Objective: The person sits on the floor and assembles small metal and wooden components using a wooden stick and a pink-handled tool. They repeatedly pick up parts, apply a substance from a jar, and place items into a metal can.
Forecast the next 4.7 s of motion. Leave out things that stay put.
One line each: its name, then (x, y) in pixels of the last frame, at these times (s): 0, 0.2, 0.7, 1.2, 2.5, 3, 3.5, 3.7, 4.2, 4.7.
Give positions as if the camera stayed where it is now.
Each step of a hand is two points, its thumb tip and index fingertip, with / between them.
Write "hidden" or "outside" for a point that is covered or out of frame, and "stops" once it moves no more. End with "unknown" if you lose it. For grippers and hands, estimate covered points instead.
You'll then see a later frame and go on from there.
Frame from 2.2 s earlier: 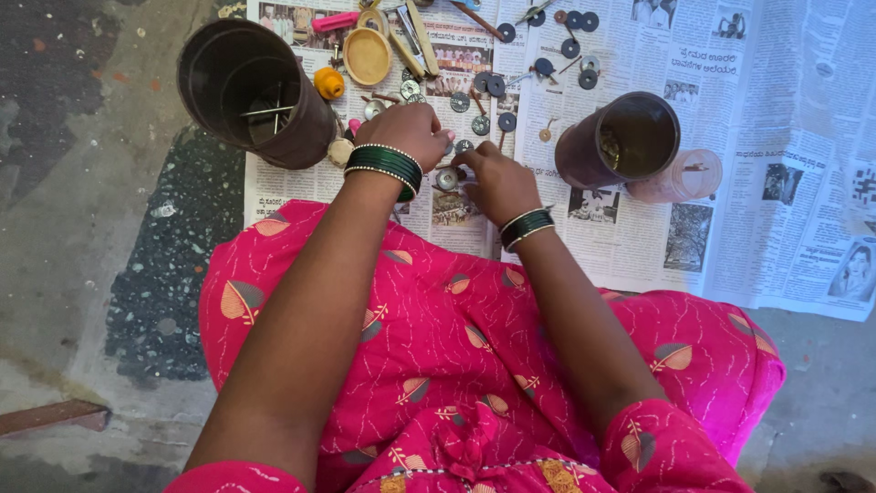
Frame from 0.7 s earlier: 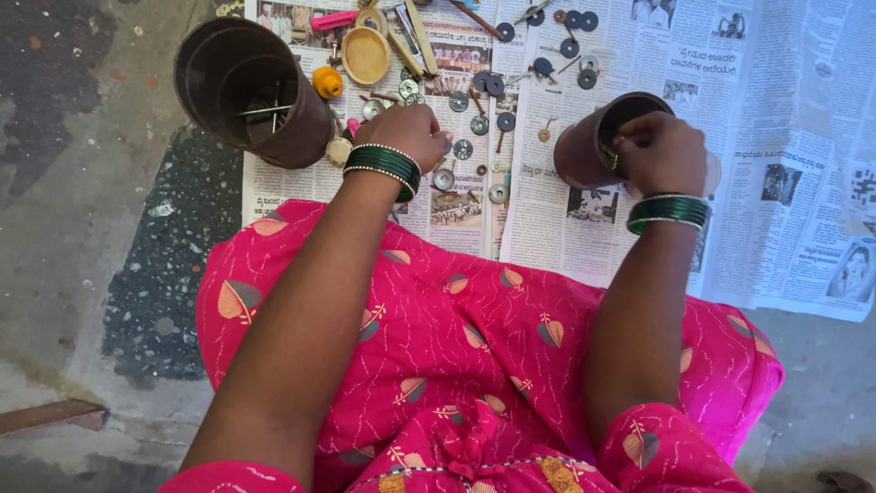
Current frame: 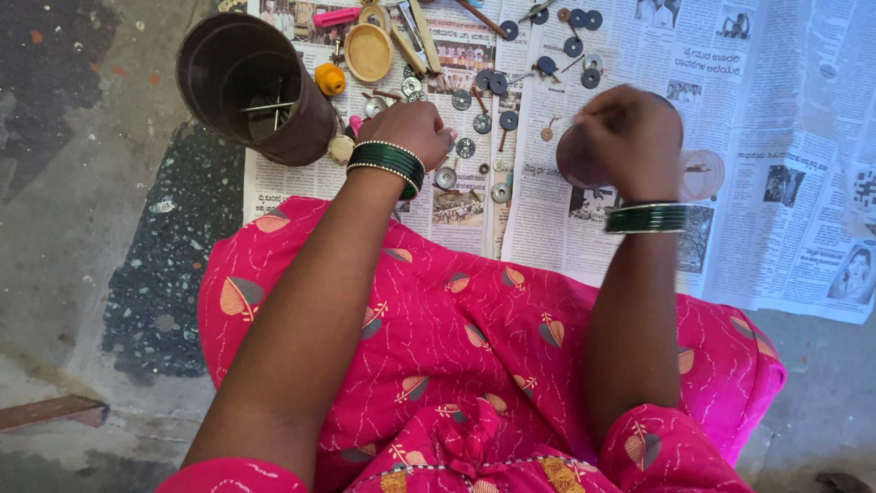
right hand: (579, 121)/(588, 117) (498, 169)/(504, 167) (474, 198)/(482, 196) (475, 183)/(480, 180) (617, 112)/(624, 106) (624, 117)/(627, 114) stops

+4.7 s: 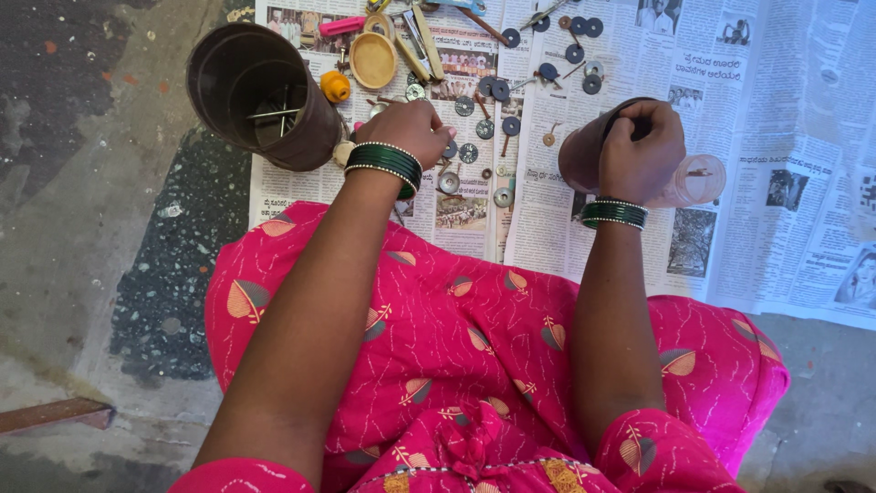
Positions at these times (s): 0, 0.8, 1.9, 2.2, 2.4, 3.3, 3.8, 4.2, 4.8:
pink-handled screwdriver: (359, 127) (359, 127) (359, 127) (359, 127) (359, 127) (529, 99) (508, 128) (511, 135) (511, 147)
left hand: (452, 134)/(437, 136) (451, 129)/(434, 133) (441, 116)/(430, 115) (443, 116)/(432, 116) (443, 117)/(432, 117) (464, 77)/(461, 85) (481, 98)/(477, 100) (488, 109)/(485, 107) (474, 132)/(490, 111)
right hand: (631, 121)/(630, 118) (646, 110)/(645, 105) (405, 201)/(415, 201) (409, 210)/(422, 209) (411, 209)/(424, 208) (588, 158)/(573, 167) (564, 159)/(566, 156) (536, 172)/(538, 166) (540, 173)/(544, 160)

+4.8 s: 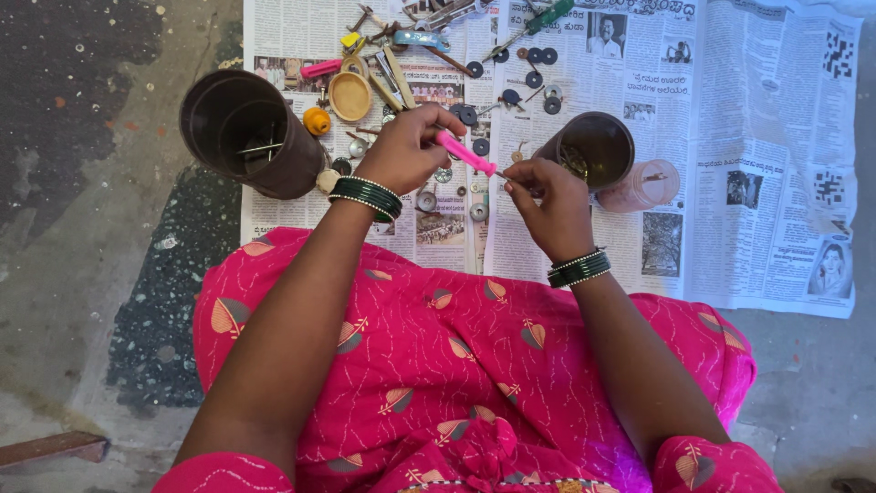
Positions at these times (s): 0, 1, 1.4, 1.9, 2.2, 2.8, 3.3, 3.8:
pink-handled screwdriver: (480, 163) (480, 157) (473, 143) (473, 141) (474, 138) (477, 137) (465, 140) (484, 167)
left hand: (445, 152)/(458, 133) (452, 146)/(462, 126) (443, 118)/(446, 102) (444, 114)/(446, 102) (445, 114)/(447, 103) (448, 118)/(444, 109) (442, 113)/(432, 118) (468, 153)/(468, 142)
right hand: (509, 185)/(511, 173) (514, 180)/(520, 172) (518, 176)/(524, 171) (522, 171)/(528, 169) (524, 168)/(529, 168) (531, 162)/(529, 172) (513, 173)/(526, 152) (494, 191)/(497, 168)

